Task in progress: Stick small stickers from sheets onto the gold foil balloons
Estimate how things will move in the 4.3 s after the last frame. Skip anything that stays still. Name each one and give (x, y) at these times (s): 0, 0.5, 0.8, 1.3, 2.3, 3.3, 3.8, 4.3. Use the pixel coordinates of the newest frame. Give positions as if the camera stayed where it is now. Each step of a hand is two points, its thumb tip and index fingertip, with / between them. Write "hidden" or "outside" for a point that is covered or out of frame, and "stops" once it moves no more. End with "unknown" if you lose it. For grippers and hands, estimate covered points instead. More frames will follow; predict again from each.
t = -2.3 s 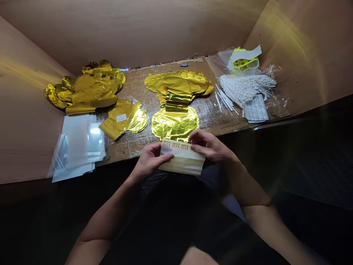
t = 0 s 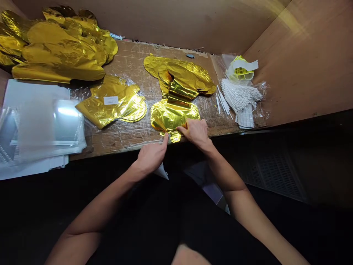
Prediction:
white sticker sheet: (162, 172) (165, 169) (175, 153) (172, 149) (177, 163) (167, 162) (173, 152) (175, 154)
gold foil balloon: (175, 114) (175, 116) (187, 79) (187, 79) (187, 79) (187, 79) hidden hidden
gold foil balloon: hidden hidden (181, 117) (181, 117) (181, 117) (175, 114) (189, 80) (189, 80)
left hand: (159, 154)/(166, 134) (162, 154)/(171, 137) (168, 146)/(161, 128) (173, 149)/(165, 124) (168, 156)/(176, 145) (164, 156)/(171, 155) (163, 149)/(160, 131) (174, 152)/(171, 145)
right hand: (176, 126)/(185, 129) (181, 121)/(184, 125) (231, 65)/(226, 76) (176, 142)/(177, 144) (178, 141)/(175, 140) (174, 129)/(178, 133) (218, 81)/(217, 88) (178, 143)/(180, 137)

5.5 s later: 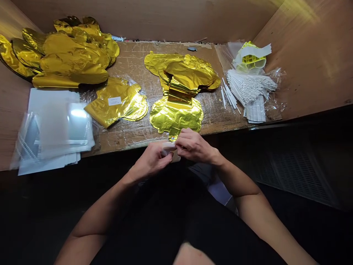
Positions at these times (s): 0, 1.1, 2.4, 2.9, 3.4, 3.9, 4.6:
white sticker sheet: (170, 151) (168, 160) (170, 151) (171, 140) (173, 147) (173, 150) (169, 155)
gold foil balloon: (176, 114) (175, 114) (185, 72) stops
left hand: (171, 155)/(171, 159) (166, 159)/(174, 140) (168, 149)/(169, 140) (165, 141)/(158, 123) (180, 149)/(178, 150) (174, 154)/(175, 153) (170, 159)/(179, 147)
right hand: (177, 146)/(179, 150) (180, 127)/(182, 131) (226, 43)/(221, 68) (180, 140)/(179, 127) (180, 143)/(181, 144) (190, 132)/(189, 137) (189, 129)/(189, 135)

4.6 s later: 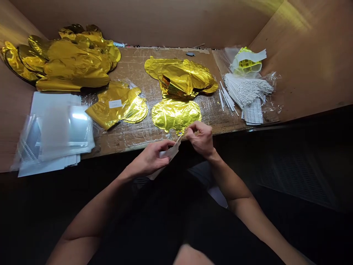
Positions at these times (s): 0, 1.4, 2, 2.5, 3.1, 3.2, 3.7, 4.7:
white sticker sheet: (168, 156) (170, 140) (171, 146) (166, 144) (173, 152) (173, 153) (171, 156) (172, 163)
gold foil balloon: (176, 115) (176, 115) (172, 108) (187, 80) stops
left hand: (169, 160)/(178, 148) (165, 151)/(179, 134) (170, 147)/(183, 137) (167, 139)/(162, 114) (174, 151)/(177, 121) (175, 151)/(176, 120) (172, 158)/(184, 125) (175, 160)/(188, 141)
right hand: (187, 130)/(187, 136) (180, 123)/(187, 121) (182, 106)/(192, 111) (176, 122)/(177, 116) (184, 132)/(186, 138) (185, 132)/(186, 137) (182, 141)/(187, 145) (185, 139)/(182, 136)

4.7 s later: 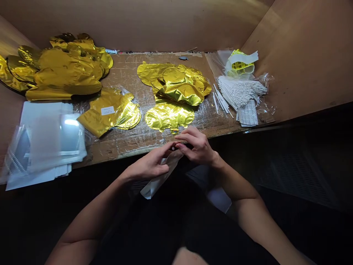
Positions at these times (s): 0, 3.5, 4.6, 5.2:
folded bundle of gold foil balloons: (109, 113) (113, 118) (182, 119) (183, 126)
clear plastic bag with white label: (108, 111) (111, 115) (182, 125) (183, 132)
right hand: (177, 146)/(174, 142) (124, 104)/(133, 105) (200, 126)/(201, 122) (205, 128)/(204, 130)

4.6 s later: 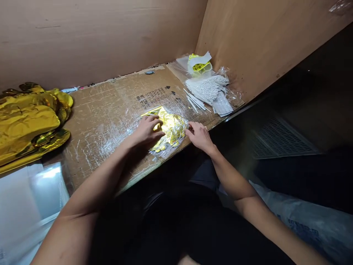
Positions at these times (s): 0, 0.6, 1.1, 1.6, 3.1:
folded bundle of gold foil balloons: (167, 130) (170, 137) (171, 145) (170, 145) (168, 148)
clear plastic bag with white label: (169, 135) (172, 143) (173, 149) (175, 150) (197, 161)
left hand: (165, 134)/(162, 125) (171, 140)/(167, 133) (176, 143)/(173, 122) (177, 141)/(170, 120) (158, 130)/(150, 132)
right hand: (186, 130)/(186, 127) (190, 131)/(191, 134) (185, 137)/(190, 143) (186, 149)/(193, 155) (215, 151)/(201, 152)

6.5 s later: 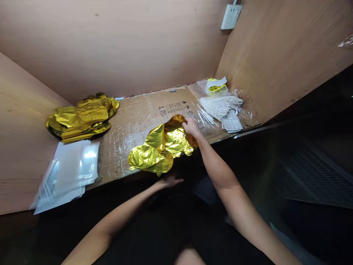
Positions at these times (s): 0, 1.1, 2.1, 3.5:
folded bundle of gold foil balloons: (163, 146) (176, 132) (170, 126) (161, 120)
left hand: (180, 184)/(181, 178) (189, 153)/(191, 146) (182, 152)/(182, 143) (172, 147)/(167, 141)
right hand: (183, 124)/(183, 125) (196, 144)/(196, 147) (183, 139)/(178, 139) (178, 138)/(175, 133)

